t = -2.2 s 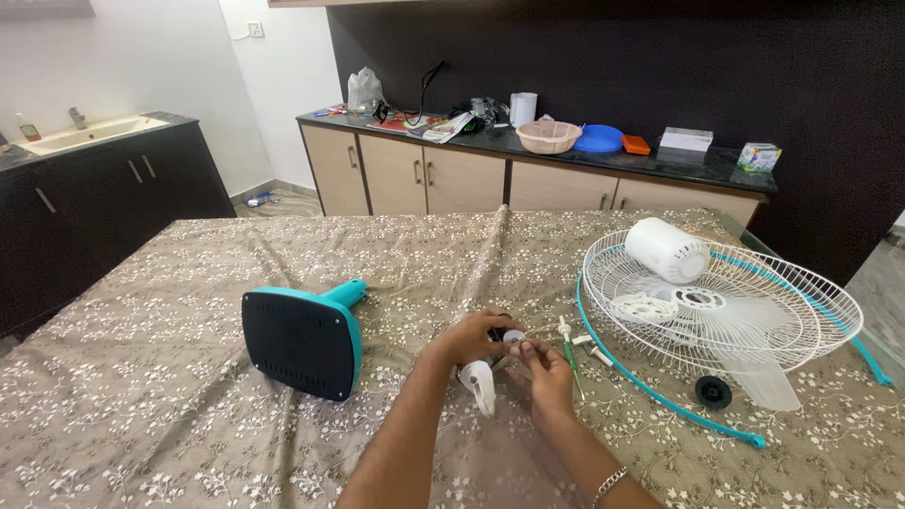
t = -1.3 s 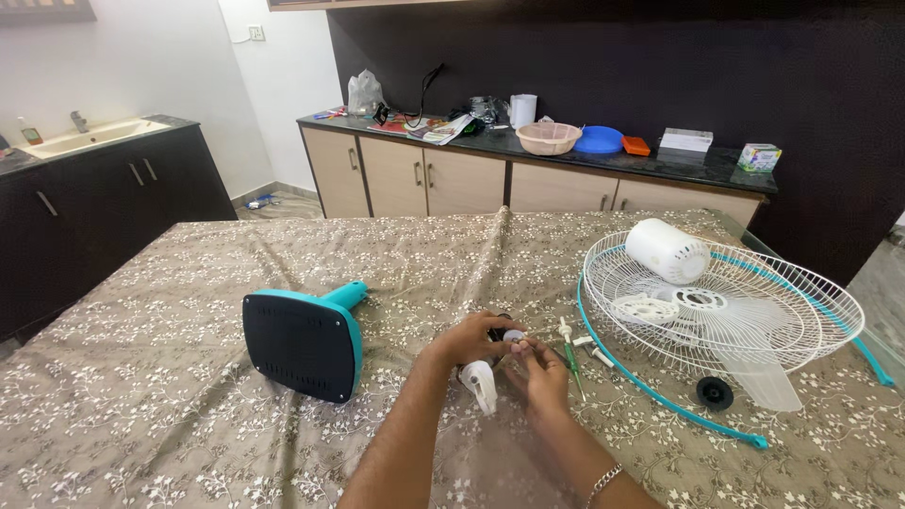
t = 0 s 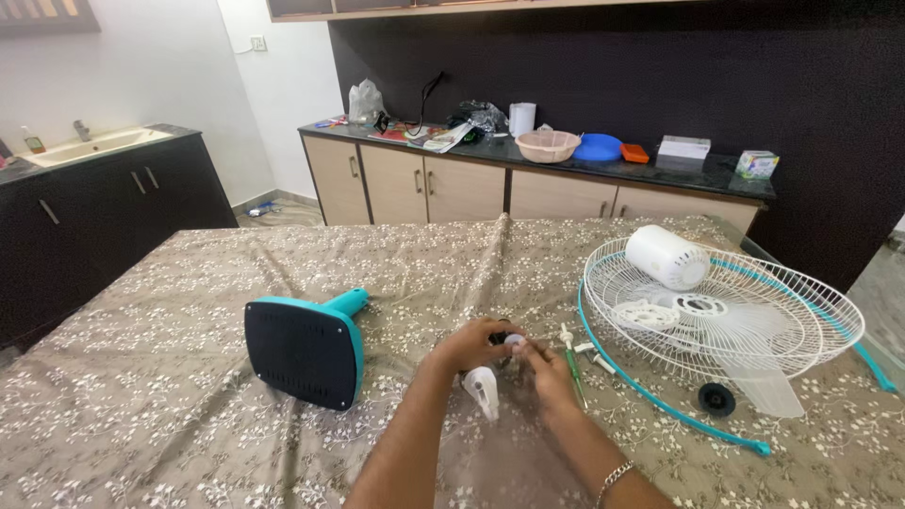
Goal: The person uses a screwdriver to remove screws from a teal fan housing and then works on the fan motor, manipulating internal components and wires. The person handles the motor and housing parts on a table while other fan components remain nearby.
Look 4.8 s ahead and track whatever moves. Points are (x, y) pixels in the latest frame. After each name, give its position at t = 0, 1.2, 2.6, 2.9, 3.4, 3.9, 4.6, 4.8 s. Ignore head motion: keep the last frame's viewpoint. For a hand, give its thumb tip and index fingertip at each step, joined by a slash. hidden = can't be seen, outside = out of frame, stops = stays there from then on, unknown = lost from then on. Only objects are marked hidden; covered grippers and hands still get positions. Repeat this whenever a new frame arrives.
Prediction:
green-handled screwdriver: (575, 372) (575, 370) (544, 356) stops
right hand: (523, 347)/(518, 345) (575, 358)/(583, 360) (536, 364)/(544, 347) (531, 367)/(538, 348) stops

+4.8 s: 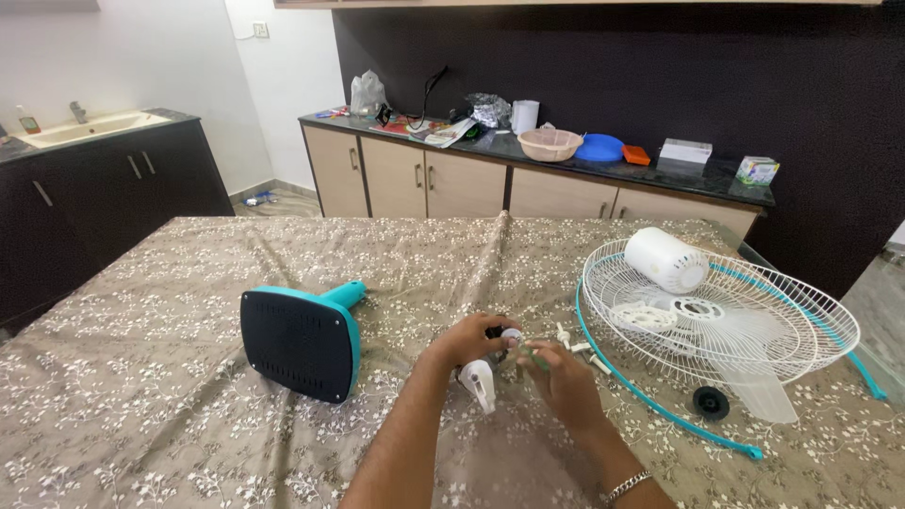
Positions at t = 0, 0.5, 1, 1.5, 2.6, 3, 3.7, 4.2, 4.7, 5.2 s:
right hand: (526, 362)/(536, 348) (532, 367)/(532, 344) (529, 358)/(526, 336) (529, 357)/(527, 337) (532, 357)/(529, 339) (531, 355)/(529, 337) (526, 357)/(524, 344) (525, 357)/(524, 347) (519, 356)/(520, 342) (516, 358)/(513, 340)

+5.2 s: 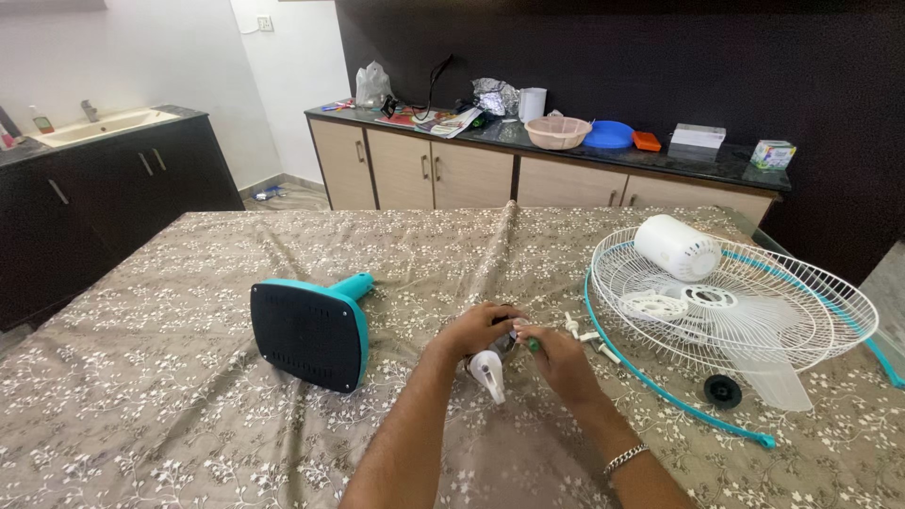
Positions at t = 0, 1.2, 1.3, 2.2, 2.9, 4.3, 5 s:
green-handled screwdriver: (532, 344) (544, 348) (544, 347) (545, 350) (557, 345) (543, 333) (543, 341)
left hand: (515, 323)/(522, 315) (519, 343)/(524, 318) (519, 344)/(525, 318) (518, 348)/(524, 318) stops
right hand: (524, 348)/(521, 329) (517, 353)/(519, 347) (519, 351)/(519, 343) (536, 353)/(523, 345) (546, 348)/(545, 339) (541, 345)/(538, 326) (541, 350)/(538, 325)

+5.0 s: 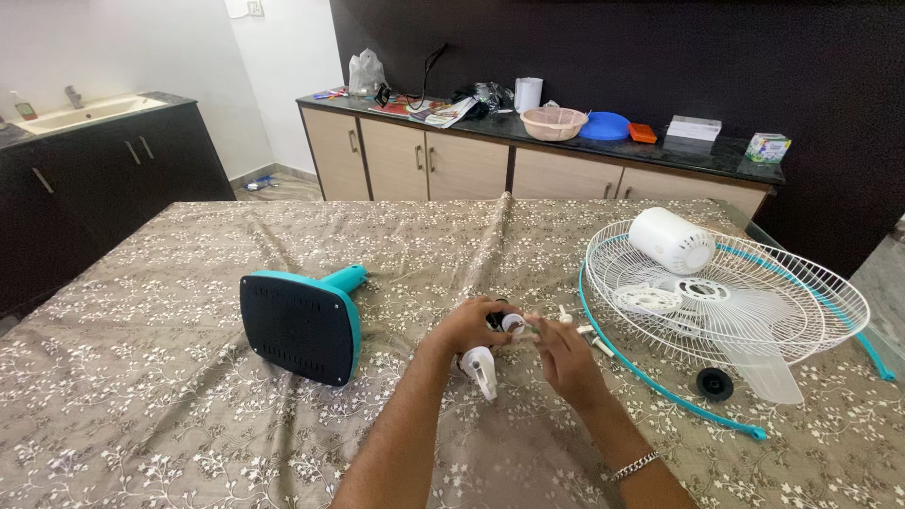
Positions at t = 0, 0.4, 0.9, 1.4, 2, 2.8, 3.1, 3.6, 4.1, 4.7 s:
green-handled screwdriver: (537, 332) (545, 336) (548, 333) (536, 329) (533, 326) (550, 317) (591, 314) (575, 345) hidden hidden
left hand: (512, 346)/(517, 312) (512, 345)/(516, 312) (510, 346)/(516, 312) (512, 343)/(515, 310) (513, 342)/(515, 311) (510, 347)/(515, 314) (509, 357)/(523, 326) (507, 380)/(534, 320) (472, 325)/(440, 308) (447, 320)/(431, 301)
right hand: (535, 342)/(532, 317) (539, 342)/(539, 326) (550, 338)/(553, 327) (537, 342)/(538, 323) (538, 343)/(527, 321) (546, 318)/(551, 303) (579, 307)/(580, 297) (563, 347)/(569, 342) (541, 343)/(541, 329) (506, 385)/(527, 330)

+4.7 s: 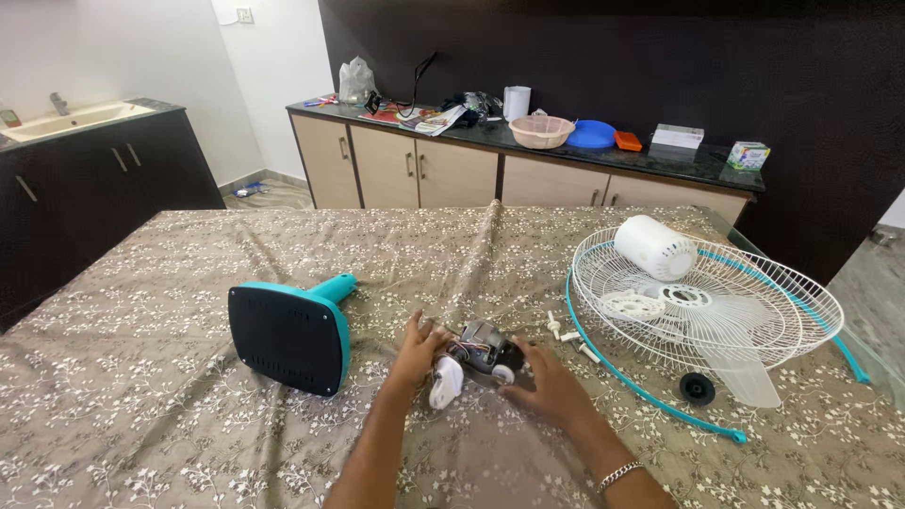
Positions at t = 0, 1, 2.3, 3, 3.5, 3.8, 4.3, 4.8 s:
left hand: (439, 329)/(423, 309) (455, 347)/(450, 325) (488, 356)/(461, 326) (495, 343)/(486, 313) (466, 339)/(467, 340) (477, 362)/(474, 346) (462, 359)/(464, 344) (457, 357)/(462, 343)
right hand: (498, 393)/(518, 338) (514, 382)/(520, 379) (554, 364)/(558, 354) (541, 365)/(557, 345) (526, 359)/(535, 354) (498, 382)/(499, 374) (496, 368)/(500, 357) (496, 373)/(499, 365)

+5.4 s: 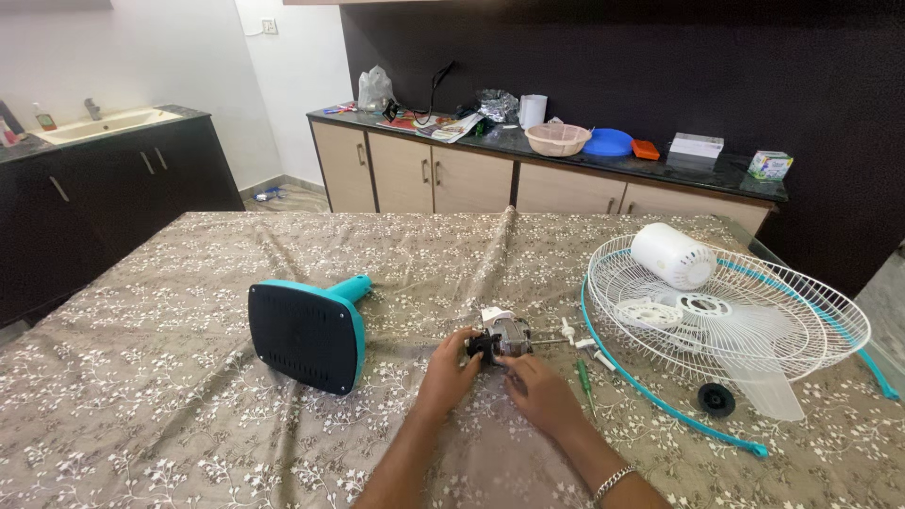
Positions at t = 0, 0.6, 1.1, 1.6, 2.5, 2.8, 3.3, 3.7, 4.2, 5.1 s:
white plastic gear shaft: (567, 331) (567, 331) (567, 331) (567, 331) (567, 331) (565, 330) (562, 329) (565, 328) (527, 333) (498, 357)
left hand: (484, 359)/(477, 333) (492, 359)/(477, 337) (493, 362)/(493, 345) (488, 378)/(468, 352) (459, 328)/(456, 332) (447, 327)/(446, 332) (451, 328)/(450, 334) (456, 332)/(455, 335) (498, 367)/(494, 355) (492, 362)/(496, 348)
right hand: (506, 381)/(501, 358) (567, 332)/(572, 324) (528, 366)/(531, 343) (505, 387)/(509, 377) (570, 336)/(575, 339) (570, 333)/(567, 318) (565, 336)/(571, 324) (566, 330)/(571, 326) (530, 344)/(547, 312) (513, 368)/(511, 356)

